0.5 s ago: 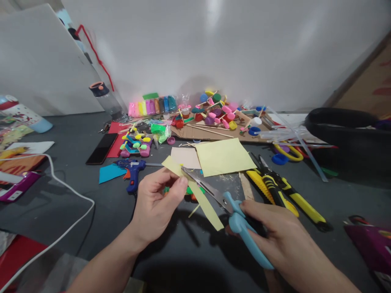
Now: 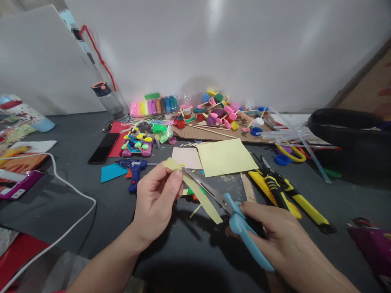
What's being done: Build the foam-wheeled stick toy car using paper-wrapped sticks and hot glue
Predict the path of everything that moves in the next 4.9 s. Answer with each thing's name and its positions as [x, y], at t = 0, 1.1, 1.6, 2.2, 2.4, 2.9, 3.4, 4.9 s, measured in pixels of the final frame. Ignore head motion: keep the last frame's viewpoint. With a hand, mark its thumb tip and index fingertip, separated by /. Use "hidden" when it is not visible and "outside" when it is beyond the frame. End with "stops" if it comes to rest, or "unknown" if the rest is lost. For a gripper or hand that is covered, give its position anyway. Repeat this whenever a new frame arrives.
light blue scissors: [231, 212] [230, 212] [230, 212] [229, 213] [228, 213] [230, 183] [228, 185] [225, 187]
yellow paper strip: [197, 190] [205, 201] [208, 206] [209, 209] [208, 209] [205, 202] [202, 192] [242, 208]
stick toy car with orange and green wheels: [190, 194] [190, 194] [190, 194] [190, 194] [190, 194] [190, 194] [190, 194] [188, 181]
left hand: [179, 170]/[180, 188] [184, 174]/[185, 196] [186, 175]/[187, 199] [190, 177]/[188, 203] [190, 176]/[189, 202] [192, 177]/[193, 192] [192, 179]/[189, 183] [186, 185]/[184, 181]
right hand: [229, 216]/[237, 232] [226, 216]/[237, 232] [227, 216]/[243, 238] [222, 220]/[241, 238] [221, 222]/[239, 240] [239, 196]/[244, 201] [227, 192]/[227, 190] [228, 190]/[232, 203]

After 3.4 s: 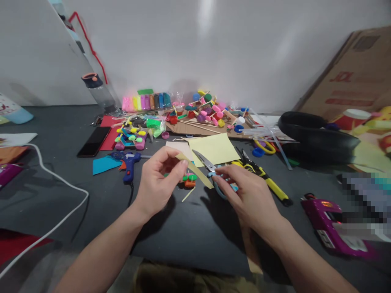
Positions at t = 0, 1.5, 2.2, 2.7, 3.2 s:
yellow paper strip: [195, 170] [226, 186] [198, 178] [194, 179] [195, 180]
stick toy car with orange and green wheels: [188, 180] [183, 168] [199, 170] [198, 173] [201, 177]
left hand: [187, 161]/[185, 164] [180, 170]/[178, 169] [198, 186]/[193, 171] [193, 179]/[190, 172] [194, 184]/[190, 172]
right hand: [215, 176]/[215, 175] [215, 172]/[218, 183] [201, 181]/[208, 196] [198, 183]/[202, 197] [196, 180]/[195, 179]

